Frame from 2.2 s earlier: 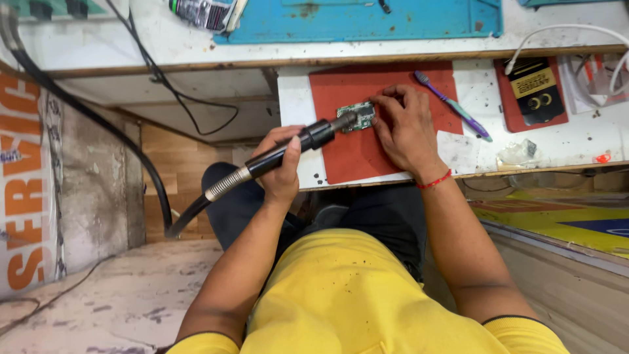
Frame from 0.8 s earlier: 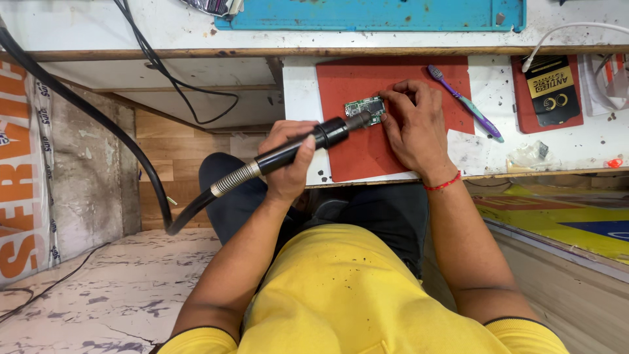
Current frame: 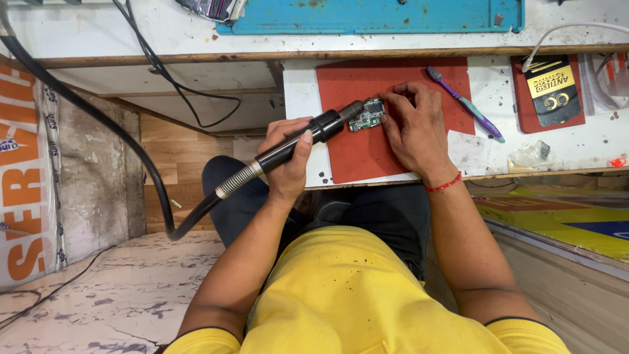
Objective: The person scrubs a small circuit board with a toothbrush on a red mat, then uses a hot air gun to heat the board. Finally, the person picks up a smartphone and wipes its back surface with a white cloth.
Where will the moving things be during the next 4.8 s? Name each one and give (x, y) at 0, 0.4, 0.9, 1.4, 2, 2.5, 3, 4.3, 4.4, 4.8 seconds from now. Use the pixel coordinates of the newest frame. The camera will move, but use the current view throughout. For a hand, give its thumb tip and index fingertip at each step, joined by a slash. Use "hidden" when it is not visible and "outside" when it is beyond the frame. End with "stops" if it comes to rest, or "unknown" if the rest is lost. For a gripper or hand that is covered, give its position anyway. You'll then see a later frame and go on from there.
black hot air gun: (299, 142) (306, 148) (295, 141) (300, 145) (302, 146) (300, 142) (304, 149) (320, 158) (323, 162) (276, 104)
left hand: (310, 135)/(310, 127) (319, 143)/(317, 135) (305, 135)/(305, 128) (313, 139)/(312, 130) (314, 140)/(312, 132) (313, 138)/(311, 130) (318, 145)/(316, 136) (344, 149)/(337, 138) (365, 176)/(353, 144) (311, 88)/(310, 91)
right hand: (384, 118)/(382, 97) (385, 119)/(383, 97) (384, 119)/(382, 97) (384, 118)/(382, 96) (383, 118)/(381, 97) (384, 119)/(379, 95) (384, 119)/(379, 96) (350, 165)/(362, 124) (348, 170)/(358, 128) (385, 109)/(382, 86)

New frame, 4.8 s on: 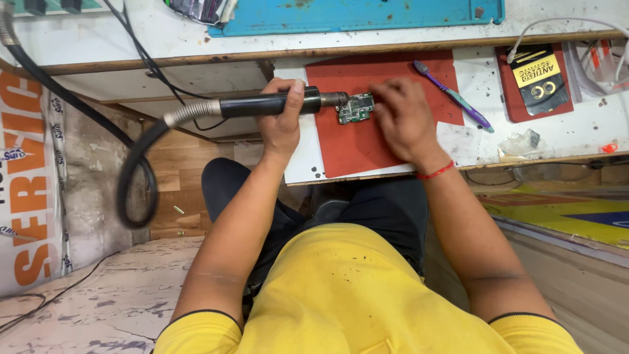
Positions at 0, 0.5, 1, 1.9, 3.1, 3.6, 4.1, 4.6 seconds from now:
black hot air gun: (269, 104) (279, 112) (284, 114) (293, 111) (290, 119) (288, 119) (285, 115) (289, 121)
left hand: (303, 87)/(303, 91) (311, 96)/(309, 102) (318, 99)/(320, 101) (327, 100)/(326, 99) (326, 107)/(324, 102) (319, 100)/(315, 97) (318, 99)/(317, 99) (326, 109)/(325, 110)

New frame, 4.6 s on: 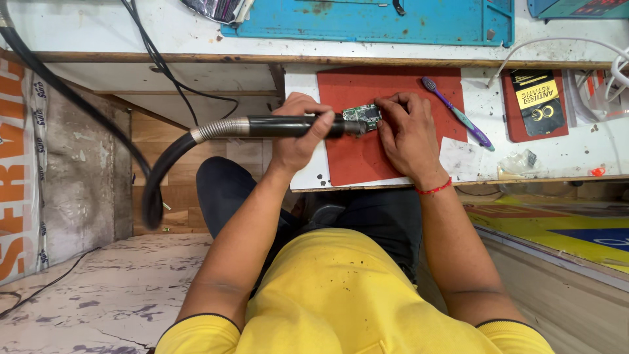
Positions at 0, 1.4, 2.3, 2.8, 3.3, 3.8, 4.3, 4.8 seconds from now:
left hand: (334, 117)/(331, 117) (327, 120)/(323, 112) (340, 125)/(335, 114) (338, 120)/(333, 111) (329, 108)/(321, 101) (324, 109)/(320, 104) (335, 119)/(330, 111) (336, 120)/(331, 111)

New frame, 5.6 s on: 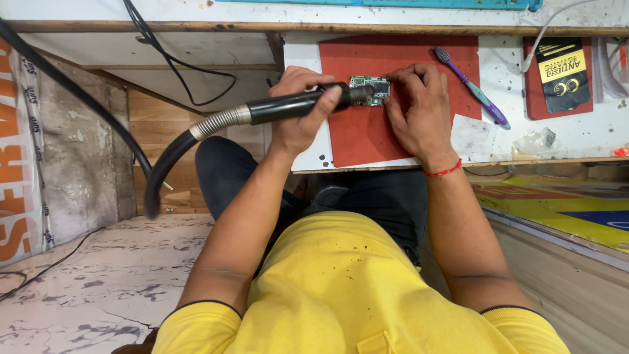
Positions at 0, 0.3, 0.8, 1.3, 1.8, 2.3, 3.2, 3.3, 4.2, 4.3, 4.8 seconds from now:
left hand: (340, 93)/(333, 83) (331, 82)/(323, 76) (333, 88)/(328, 81) (343, 101)/(338, 90) (344, 101)/(338, 87) (335, 88)/(325, 77) (336, 93)/(327, 85) (343, 103)/(335, 92) (343, 104)/(334, 91) (343, 100)/(333, 86) (334, 90)/(322, 77)

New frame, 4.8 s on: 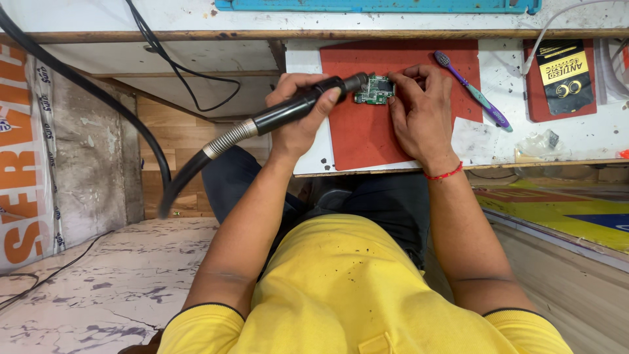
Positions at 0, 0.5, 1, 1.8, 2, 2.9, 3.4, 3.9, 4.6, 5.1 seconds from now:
black hot air gun: (298, 106) (300, 108) (304, 111) (328, 99) (274, 56) outside stops
dark blue smartphone: hidden hidden hidden hidden hidden hidden hidden hidden (344, 106) (340, 180)
left hand: (335, 94)/(324, 83) (338, 100)/(331, 92) (343, 101)/(333, 89) (285, 111)/(295, 95) (227, 79)/(238, 59) outside/(190, 2) (363, 129)/(356, 127) (360, 114)/(352, 111) (338, 125)/(345, 108) (351, 171)/(360, 159)
right hand: (393, 99)/(391, 77) (387, 106)/(385, 73) (379, 109)/(382, 78) (374, 101)/(389, 59) (389, 111)/(418, 70) (383, 128)/(397, 103) unknown

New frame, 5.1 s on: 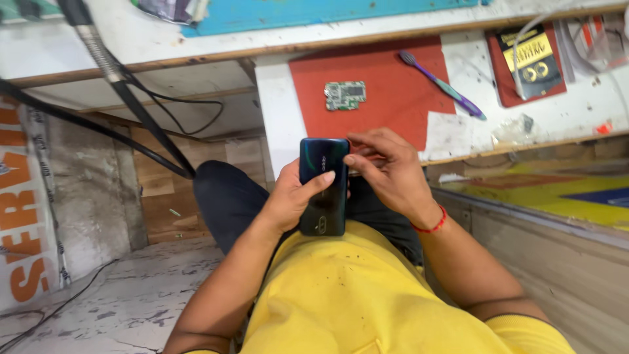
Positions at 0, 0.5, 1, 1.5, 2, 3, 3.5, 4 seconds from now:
dark blue smartphone: (323, 187) (302, 170) (285, 182) (308, 179) (322, 135) (356, 111) (365, 145) (365, 149)
slim white cutter tool: (200, 8) (200, 8) outside (425, 115) (429, 105) (451, 47) (471, 90) (469, 97)
left hand: (332, 177)/(341, 164) (291, 151)/(309, 142) (251, 163)/(291, 144) (288, 158)/(316, 151) (313, 109)/(328, 102) (361, 98)/(328, 56) (372, 132)/(335, 78) (369, 136)/(338, 81)
right hand: (350, 163)/(348, 144) (302, 37)/(301, 25) outside (429, 121)/(431, 110) (408, 96)/(402, 87) (416, 70)/(419, 57) (421, 98)/(426, 85) (422, 102)/(428, 91)

